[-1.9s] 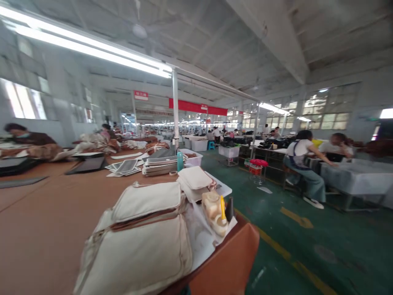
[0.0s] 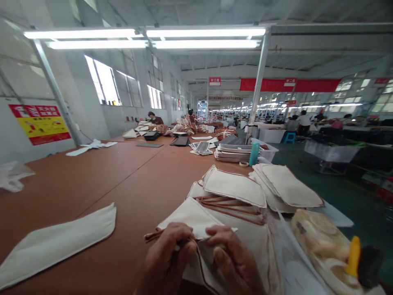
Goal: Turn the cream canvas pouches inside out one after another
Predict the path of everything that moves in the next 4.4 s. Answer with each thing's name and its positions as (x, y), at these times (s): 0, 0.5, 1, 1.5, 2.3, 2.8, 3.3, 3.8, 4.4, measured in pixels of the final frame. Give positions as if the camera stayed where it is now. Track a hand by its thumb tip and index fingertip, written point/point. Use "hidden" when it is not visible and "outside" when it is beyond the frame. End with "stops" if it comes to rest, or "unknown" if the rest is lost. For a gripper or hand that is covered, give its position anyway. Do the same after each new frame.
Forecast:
cream canvas pouch with brown trim: (200, 238) (171, 259) outside outside outside outside outside outside outside
cream canvas pouch with brown trim: hidden (198, 199) (204, 232) (228, 224) stops
left hand: (191, 245)/(193, 238) (148, 241)/(151, 240) (194, 263)/(191, 271) (190, 291)/outside outside outside outside outside outside
right hand: (212, 259)/(206, 249) (198, 201)/(194, 213) (228, 208)/(230, 218) (193, 279)/(176, 271) outside outside outside outside outside

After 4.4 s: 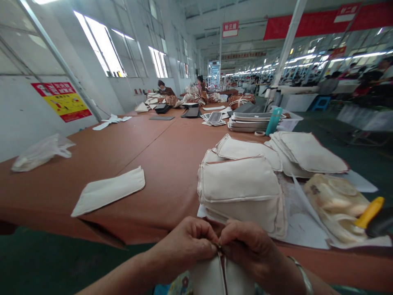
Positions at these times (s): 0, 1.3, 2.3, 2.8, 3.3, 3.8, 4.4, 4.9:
cream canvas pouch with brown trim: (221, 272) (224, 272) (190, 288) (210, 280) (219, 270) (219, 269) (218, 278) (223, 276)
left hand: (218, 249)/(217, 252) (207, 243)/(195, 254) (190, 258)/(190, 245) (217, 263)/(207, 252) (215, 243)/(213, 255) (209, 232)/(207, 246) (215, 256)/(217, 255) (220, 245)/(212, 254)
right hand: (224, 247)/(222, 254) (241, 237)/(248, 250) (205, 261)/(218, 261) (218, 242)/(222, 251) (217, 247)/(222, 244) (216, 240)/(222, 247) (226, 251)/(219, 256) (237, 231)/(224, 238)

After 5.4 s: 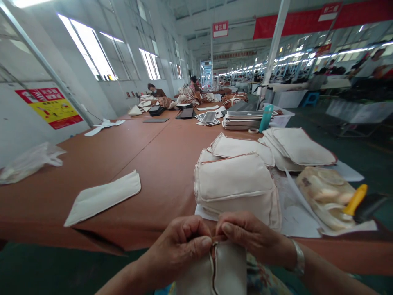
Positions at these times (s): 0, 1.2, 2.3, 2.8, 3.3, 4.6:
cream canvas pouch with brown trim: (213, 269) (296, 139) (287, 142) stops
cream canvas pouch with brown trim: (234, 177) (234, 177) (201, 231) (175, 264) (190, 261) (198, 265)
left hand: (214, 243)/(206, 251) (209, 219)/(216, 215) (206, 215)/(194, 218) (186, 261)/(186, 257) (191, 250)/(186, 251) (196, 226)/(191, 252)
right hand: (221, 234)/(226, 251) (284, 152)/(287, 154) (220, 238)/(219, 251) (196, 239)/(191, 225) (195, 230)/(204, 244) (204, 238)/(205, 246)

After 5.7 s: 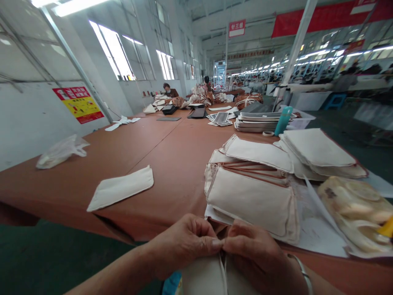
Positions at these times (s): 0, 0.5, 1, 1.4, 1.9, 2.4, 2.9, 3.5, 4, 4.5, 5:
cream canvas pouch with brown trim: (218, 275) (226, 273) (221, 277) (225, 267) (211, 271) (198, 286) (226, 274) (233, 266) (232, 269) (230, 268) (237, 269)
left hand: (227, 244)/(212, 255) (219, 261)/(217, 266) (229, 271)/(215, 262) (205, 255)/(185, 257) (187, 246)/(174, 253) (224, 286)/(218, 259) (228, 277)/(217, 258) (229, 247)/(222, 251) (229, 244)/(221, 252) (236, 246)/(227, 254) (239, 255)/(229, 265)
right hand: (231, 249)/(224, 259) (234, 246)/(242, 269) (229, 251)/(237, 261) (240, 237)/(244, 248) (237, 250)/(241, 257) (211, 269)/(225, 262) (229, 246)/(234, 250) (229, 244)/(236, 243) (230, 240)/(232, 245) (246, 263)/(236, 263) (242, 255)/(250, 265)

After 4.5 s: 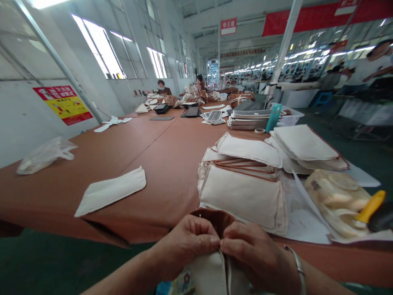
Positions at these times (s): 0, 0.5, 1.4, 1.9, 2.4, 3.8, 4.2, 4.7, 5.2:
cream canvas pouch with brown trim: (216, 264) (221, 264) (220, 258) (214, 209) (297, 142) stops
cream canvas pouch with brown trim: (241, 195) (241, 195) (241, 195) (241, 195) (241, 195) (211, 217) (188, 211) (194, 230) (204, 257)
left hand: (222, 243)/(214, 250) (223, 251)/(215, 262) (214, 242)/(202, 255) unknown
right hand: (232, 258)/(222, 259) (227, 251)/(235, 260) (227, 243)/(234, 248) (242, 182)/(235, 185) (285, 170)/(289, 172) (230, 198)/(223, 182) (225, 184)/(221, 184) (220, 177)/(218, 174) (217, 242)/(219, 244)

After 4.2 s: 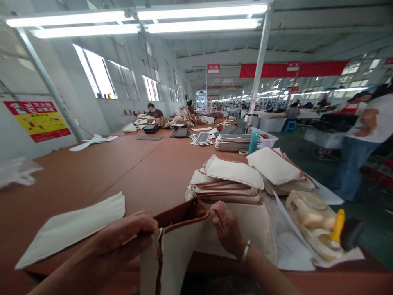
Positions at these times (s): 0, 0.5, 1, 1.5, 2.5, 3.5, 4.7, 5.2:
cream canvas pouch with brown trim: (175, 246) (181, 271) outside outside outside (212, 290) outside outside
right hand: (214, 211)/(210, 211) (209, 203)/(207, 200) (206, 282)/(208, 284) outside (223, 280)/(227, 292) (223, 281)/(222, 292) outside outside/(183, 289)

